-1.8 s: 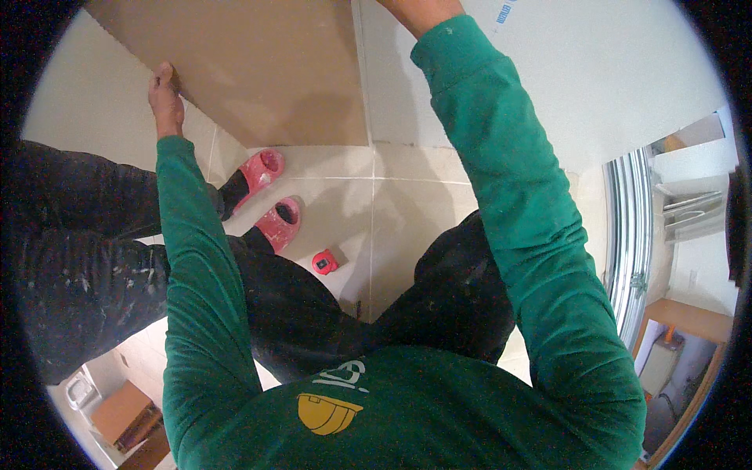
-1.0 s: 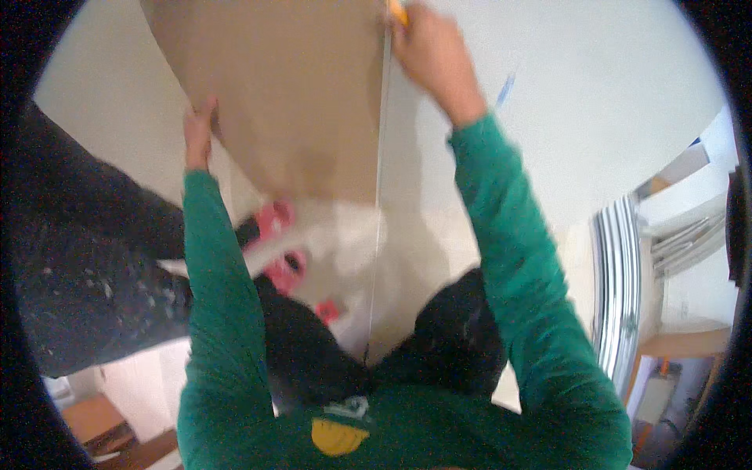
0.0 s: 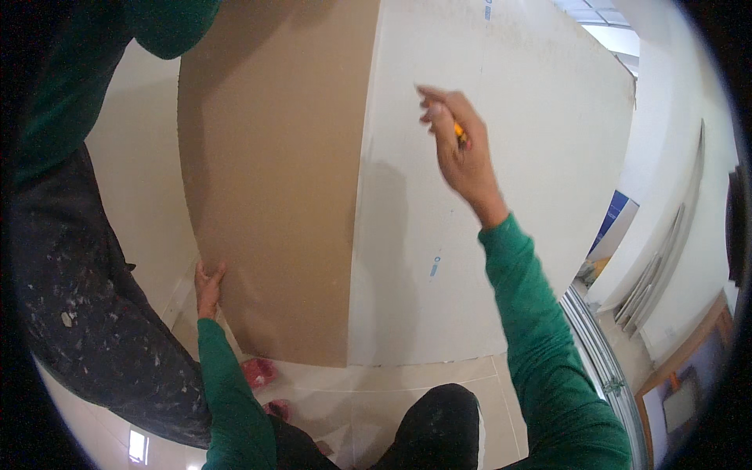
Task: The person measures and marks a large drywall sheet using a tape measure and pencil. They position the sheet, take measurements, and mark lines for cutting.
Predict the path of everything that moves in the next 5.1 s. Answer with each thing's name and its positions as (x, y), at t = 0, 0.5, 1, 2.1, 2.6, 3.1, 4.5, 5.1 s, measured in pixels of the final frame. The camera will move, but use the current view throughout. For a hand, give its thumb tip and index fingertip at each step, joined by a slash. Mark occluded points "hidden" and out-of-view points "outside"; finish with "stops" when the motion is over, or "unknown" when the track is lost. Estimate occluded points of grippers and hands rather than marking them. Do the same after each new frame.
yellow pencil: (457, 129) (427, 99) (411, 113) (417, 114) hidden hidden hidden (359, 357)
brown-backed drywall panel: (276, 188) (281, 185) (276, 185) (269, 178) (270, 272) (270, 215) (290, 264) (293, 300)
right hand: (439, 107)/(428, 97) (414, 86)/(416, 76) (395, 104)/(398, 96) (404, 103)/(407, 94) unknown

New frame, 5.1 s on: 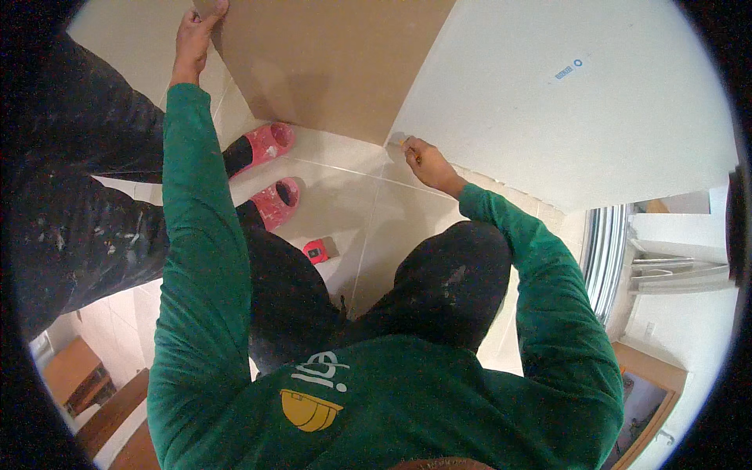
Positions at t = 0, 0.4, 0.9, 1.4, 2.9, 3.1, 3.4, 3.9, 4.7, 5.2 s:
yellow pencil: (402, 145) (393, 149) (436, 157) (560, 192) hidden hidden hidden hidden hidden hidden
red tape measure with yellow blade: (315, 250) (315, 250) (315, 250) hidden (240, 390) (284, 385) hidden hidden hidden hidden
brown-backed drywall panel: (329, 59) (320, 61) (312, 35) outside outside outside outside outside outside hidden
left hand: (226, 2)/(214, 4) (216, 6)/(204, 8) (220, 4)/(207, 4) (283, 119)/(264, 99) (262, 387)/(252, 363) (293, 410)/(280, 389) (381, 448)/(349, 428) outside outside outside
right hand: (409, 155)/(405, 149) (395, 153)/(392, 149) (442, 51)/(443, 61) (536, 179)/(535, 168) outside outside outside outside outside outside

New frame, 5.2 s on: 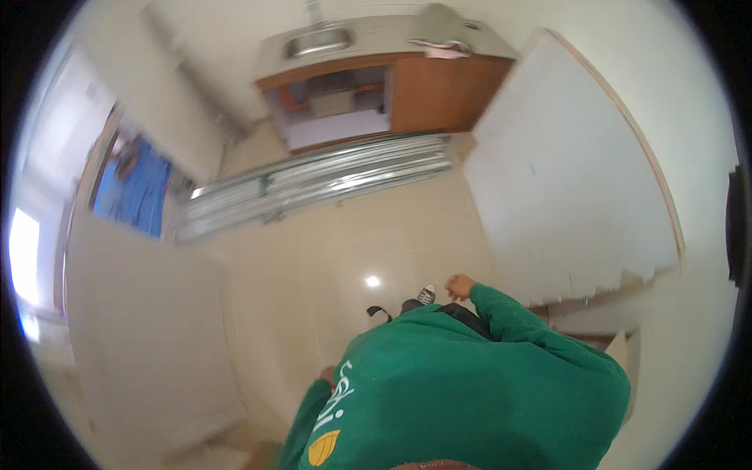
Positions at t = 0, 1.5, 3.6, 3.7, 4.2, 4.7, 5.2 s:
yellow pencil: hidden (486, 286) (632, 144) (631, 146) (638, 154) (631, 152) (590, 125)
red tape measure with yellow blade: hidden hidden (454, 164) (464, 156) (513, 54) (499, 60) (480, 67)
white notched drywall sheet: (570, 182) (570, 182) (583, 153) (585, 154) (569, 139) (555, 145) (529, 165)
left hand: (347, 366)/(346, 363) (397, 235)/(399, 235) (468, 162)/(464, 163) (474, 148)/(471, 150) (524, 45)/(517, 41) (509, 51)/(507, 50) (489, 57)/(489, 61)
right hand: (446, 287)/(448, 291) (483, 287)/(478, 288) (637, 151)/(644, 139) (635, 149)/(642, 137) (639, 154)/(645, 149) (630, 149)/(635, 149) (593, 127)/(598, 127)

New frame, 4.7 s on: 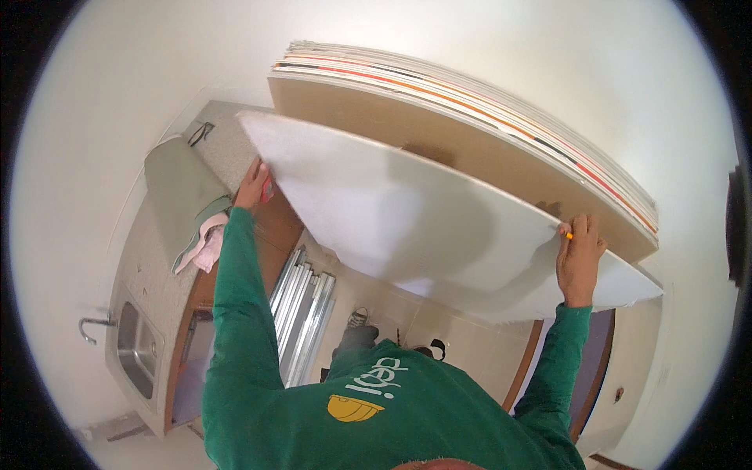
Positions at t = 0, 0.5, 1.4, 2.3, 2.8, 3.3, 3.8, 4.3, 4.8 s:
yellow pencil: (569, 236) (496, 268) hidden hidden (671, 422) (658, 414) (623, 351) (605, 332) (597, 289)
red tape measure with yellow blade: (267, 188) (258, 215) (204, 135) (397, 141) (282, 196) (212, 101) (388, 146) (517, 223) hidden
white notched drywall sheet: (423, 223) (407, 260) (428, 192) (495, 259) (486, 243) (488, 245) (462, 213) (463, 231) (451, 228)
left hand: (265, 165)/(262, 157) (253, 194)/(258, 188) (196, 103)/(208, 96) (467, 111)/(436, 81) (297, 156)/(298, 144) (253, 31)/(253, 14) (456, 112)/(422, 84) (558, 204)/(540, 171) (579, 220)/(569, 197)
right hand: (565, 228)/(571, 222) (501, 264)/(509, 258) (609, 337)/(603, 340) unknown

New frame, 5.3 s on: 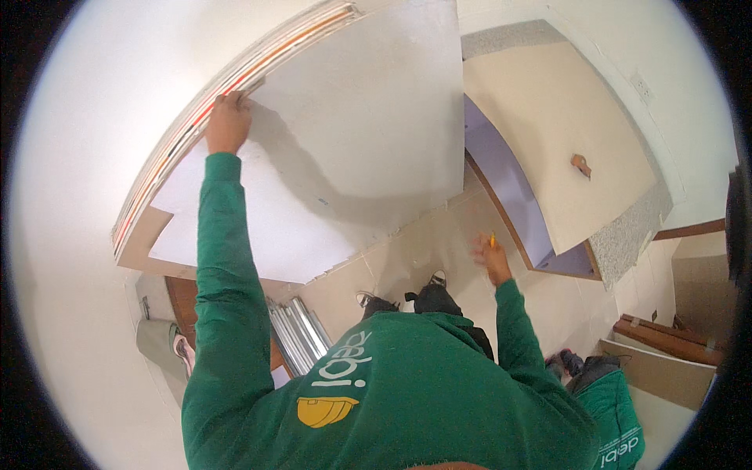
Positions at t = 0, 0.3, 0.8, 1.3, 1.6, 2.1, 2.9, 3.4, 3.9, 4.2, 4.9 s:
yellow pencil: (492, 242) (494, 281) (366, 246) (343, 243) (442, 93) (488, 25) outside (346, 139) (207, 166) (207, 164) (200, 168)
red tape measure with yellow blade: hidden hidden (357, 271) (326, 266) (234, 252) (229, 194) (184, 199) (170, 206) stops
left hand: (246, 104)/(239, 97) (284, 170)/(286, 175) (355, 252)/(366, 256) (333, 275)/(327, 250) (250, 250)/(248, 250) (233, 188)/(231, 194) (191, 194)/(191, 198) (172, 200)/(171, 203) stops
right hand: (483, 235)/(475, 234) (484, 276)/(478, 276) (352, 255)/(364, 263) (333, 260)/(341, 259) (421, 102)/(424, 108) (468, 18)/(466, 19) outside/(459, 4) (347, 114)/(335, 138) (197, 172)/(200, 166) (197, 172)/(198, 168) (192, 175)/(194, 170)

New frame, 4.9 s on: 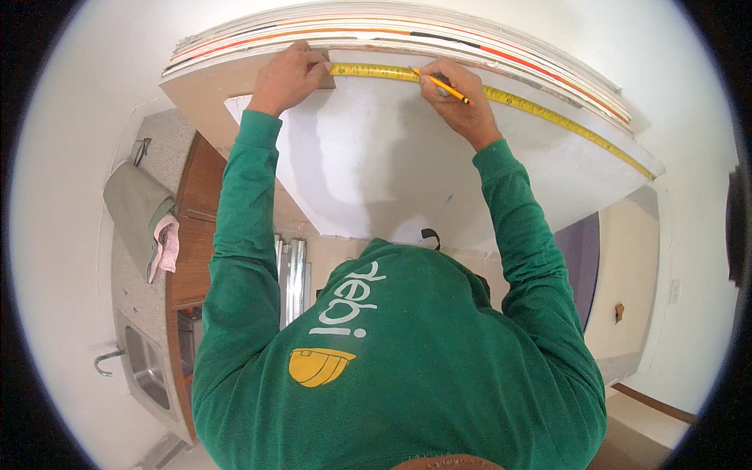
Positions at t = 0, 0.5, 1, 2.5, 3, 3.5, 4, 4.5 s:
yellow pencil: (443, 86) (442, 84) (443, 83) (435, 327) (425, 307) (482, 269) (498, 251) (477, 288)
red tape measure with yellow blade: (317, 69) (315, 70) (315, 72) (338, 231) (352, 239) (362, 237) (359, 228) (368, 231)
small white drywall scrap: hidden hidden hidden hidden hidden (484, 257) (492, 254) (487, 294)
left hand: (327, 64)/(320, 62) (323, 66)/(318, 66) (324, 67)/(319, 65) (343, 229)/(339, 228) (356, 239)/(352, 238) (367, 236)/(362, 235) (361, 228)/(354, 229) (371, 231)/(365, 231)
right hand: (423, 81)/(428, 78) (422, 79)/(425, 77) (423, 78)/(426, 77) (428, 323)/(429, 323) (418, 304)/(420, 305) (475, 269)/(477, 272) (494, 249)/(497, 251) (472, 284)/(472, 285)

